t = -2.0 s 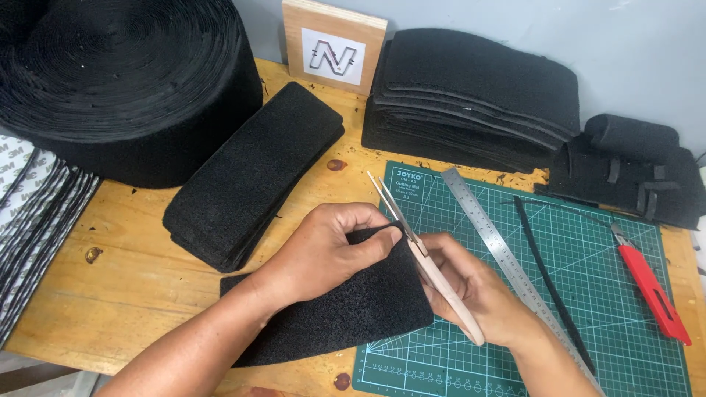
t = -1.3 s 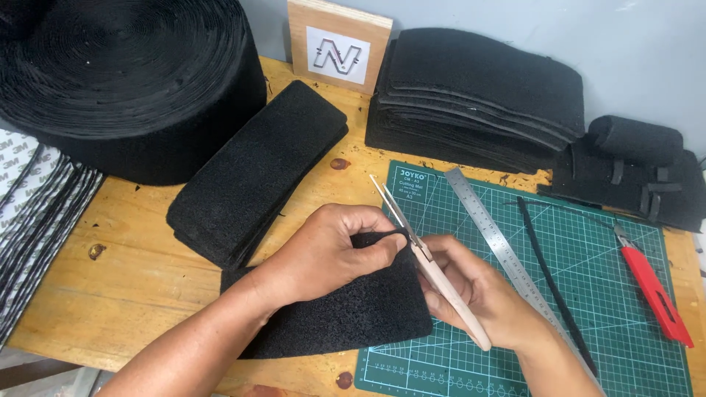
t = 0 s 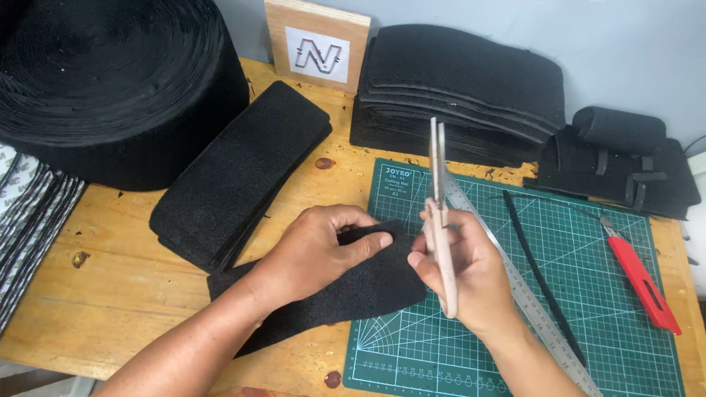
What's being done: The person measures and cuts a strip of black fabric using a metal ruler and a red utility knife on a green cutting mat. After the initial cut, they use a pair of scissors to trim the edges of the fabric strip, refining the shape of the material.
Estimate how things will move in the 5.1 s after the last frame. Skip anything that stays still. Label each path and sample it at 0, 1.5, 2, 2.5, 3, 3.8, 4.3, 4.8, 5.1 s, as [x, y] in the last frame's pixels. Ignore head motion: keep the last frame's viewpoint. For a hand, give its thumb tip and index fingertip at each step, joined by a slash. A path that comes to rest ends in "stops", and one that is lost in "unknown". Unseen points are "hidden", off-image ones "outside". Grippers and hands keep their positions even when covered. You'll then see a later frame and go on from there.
scissors with pale pink handles: [439, 217] [402, 244] [400, 244] [400, 242] [401, 245] [406, 248] [410, 251] stops
black fabric strip: [329, 296] [308, 307] [309, 307] [309, 308] [307, 307] stops
left hand: [388, 238]/[380, 242] [377, 217]/[364, 230] [378, 218]/[363, 233] [378, 217]/[361, 233] [382, 223]/[362, 235] [383, 230]/[360, 238] [382, 229]/[361, 237] [382, 234]/[358, 239] [382, 237]/[360, 240]
right hand: [409, 261]/[424, 212] [390, 289]/[386, 244] [390, 289]/[387, 246] [390, 287]/[387, 246] [394, 290]/[389, 248] [399, 291]/[392, 252] [408, 297]/[399, 250] stops

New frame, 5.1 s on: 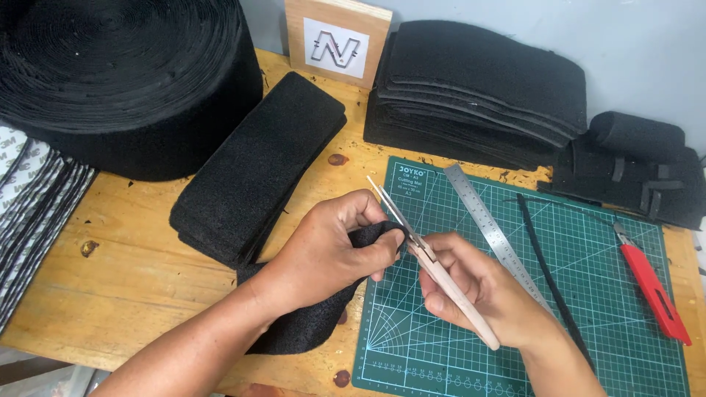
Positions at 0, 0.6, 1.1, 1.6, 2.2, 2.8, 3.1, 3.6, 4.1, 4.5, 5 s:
left hand: [401, 238]/[379, 241] [402, 240]/[377, 243] [401, 240]/[380, 241] [403, 242]/[378, 243] [402, 241]/[381, 243] [401, 235]/[386, 240] [410, 231]/[392, 243] stops
right hand: [424, 302]/[412, 257] [428, 307]/[412, 257] [423, 304]/[410, 258] [426, 300]/[413, 253] [427, 308]/[412, 257] [423, 299]/[413, 255] [426, 293]/[415, 249] [442, 311]/[415, 257] [435, 310]/[416, 257] [429, 307]/[411, 257] [424, 302]/[415, 253]

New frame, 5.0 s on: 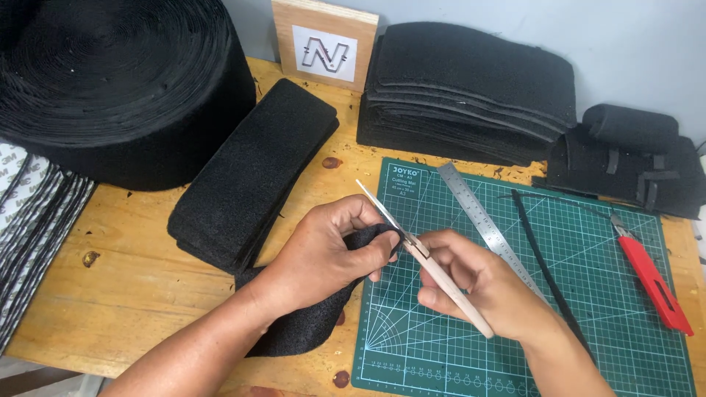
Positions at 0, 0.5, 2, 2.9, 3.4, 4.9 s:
scissors with pale pink handles: [420, 253] [436, 234] [420, 248] stops
left hand: [396, 239]/[385, 243] [396, 228]/[386, 235] [397, 230]/[375, 241] [399, 227]/[381, 235] [397, 226]/[399, 229] [397, 230]/[397, 236]
right hand: [418, 299]/[408, 251] [431, 278]/[418, 237] [417, 295]/[406, 248] [421, 291]/[410, 242] [421, 291]/[410, 240] [419, 294]/[407, 248]

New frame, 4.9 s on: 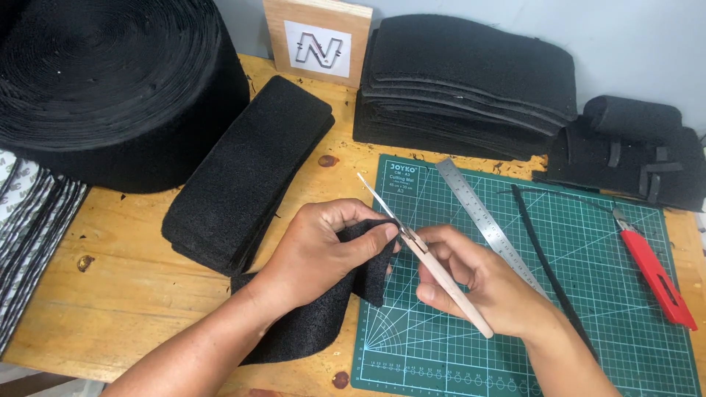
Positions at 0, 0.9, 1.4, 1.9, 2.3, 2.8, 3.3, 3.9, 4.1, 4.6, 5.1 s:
scissors with pale pink handles: [420, 248] [424, 241] [450, 221] [434, 238] [428, 246] [426, 251] stops
black fabric strip: [320, 309] [318, 309] [335, 300] [340, 301] stops
left hand: [394, 230]/[393, 236] [394, 231]/[396, 237] [393, 225]/[401, 209] [395, 230]/[397, 224] [396, 232]/[399, 232] [398, 238]/[403, 236] [400, 238]/[402, 239] stops
right hand: [417, 294]/[405, 248] [420, 289]/[408, 245] [422, 269]/[432, 219] [427, 287]/[418, 235] [424, 294]/[409, 244] [424, 299]/[408, 247] [427, 299]/[409, 252] [426, 297]/[416, 254] [431, 297]/[411, 253] [430, 301]/[410, 257] [428, 302]/[409, 258]

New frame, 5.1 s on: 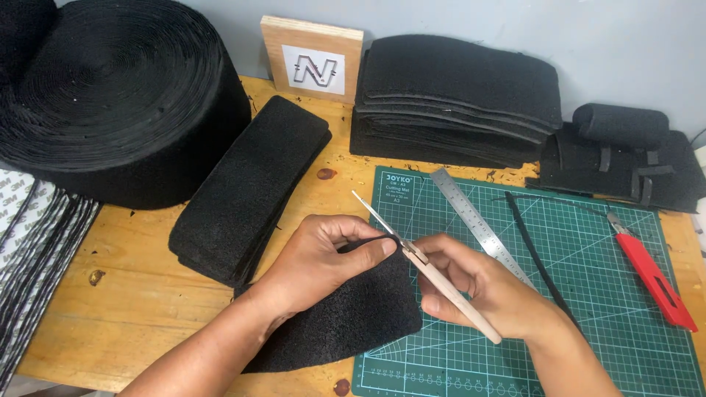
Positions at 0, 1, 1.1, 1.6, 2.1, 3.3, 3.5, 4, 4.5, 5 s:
scissors with pale pink handles: [420, 259] [491, 192] [494, 191] [497, 194] [502, 198] [455, 216] [449, 218] [429, 251] [423, 256] [422, 259]
black fabric strip: [339, 312] [400, 311] [402, 313] [402, 309] [404, 307] [374, 324] [372, 324] [342, 311] [329, 312] [328, 311]
left hand: [393, 248]/[394, 249] [385, 237]/[391, 222] [384, 239]/[390, 221] [388, 230]/[392, 205] [379, 227]/[373, 217] [410, 242]/[405, 230] [406, 240]/[397, 225] [377, 226]/[373, 220] [379, 232]/[375, 226] [381, 235]/[377, 227]
right hand: [421, 306]/[403, 264] [449, 236]/[471, 196] [453, 234]/[476, 194] [453, 233]/[481, 189] [456, 233]/[485, 196] [422, 255]/[440, 213] [422, 263]/[431, 215] [428, 302]/[415, 251] [424, 309]/[407, 259] [420, 307]/[404, 258]

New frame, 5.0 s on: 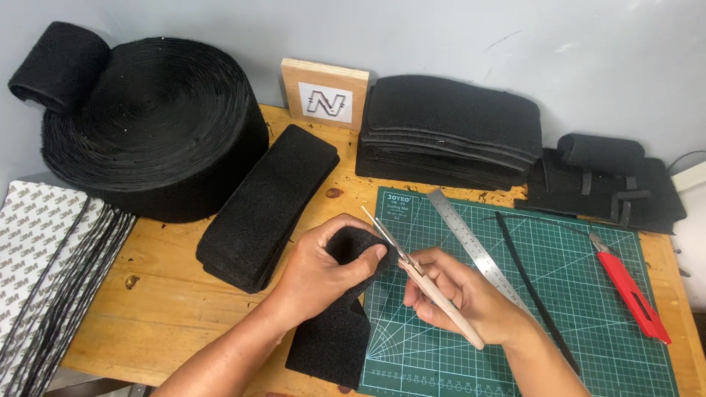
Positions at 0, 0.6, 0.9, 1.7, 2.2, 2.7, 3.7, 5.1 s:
scissors with pale pink handles: [416, 270] [414, 271] [414, 271] [413, 271] [413, 271] [412, 270] [414, 271] [451, 231]
black fabric strip: [336, 312] [334, 313] [333, 313] [332, 313] [333, 313] [332, 313] [331, 313] [379, 306]
left hand: [381, 249]/[378, 242] [381, 249]/[380, 242] [381, 249]/[380, 242] [381, 249]/[380, 244] [382, 250]/[381, 245] [382, 249]/[381, 244] [381, 250]/[380, 244] [387, 251]/[393, 235]
right hand: [414, 311]/[402, 270] [411, 313]/[400, 273] [411, 311]/[401, 273] [410, 309]/[398, 273] [412, 312]/[398, 270] [410, 309]/[398, 272] [410, 310]/[400, 270] [424, 270]/[440, 235]

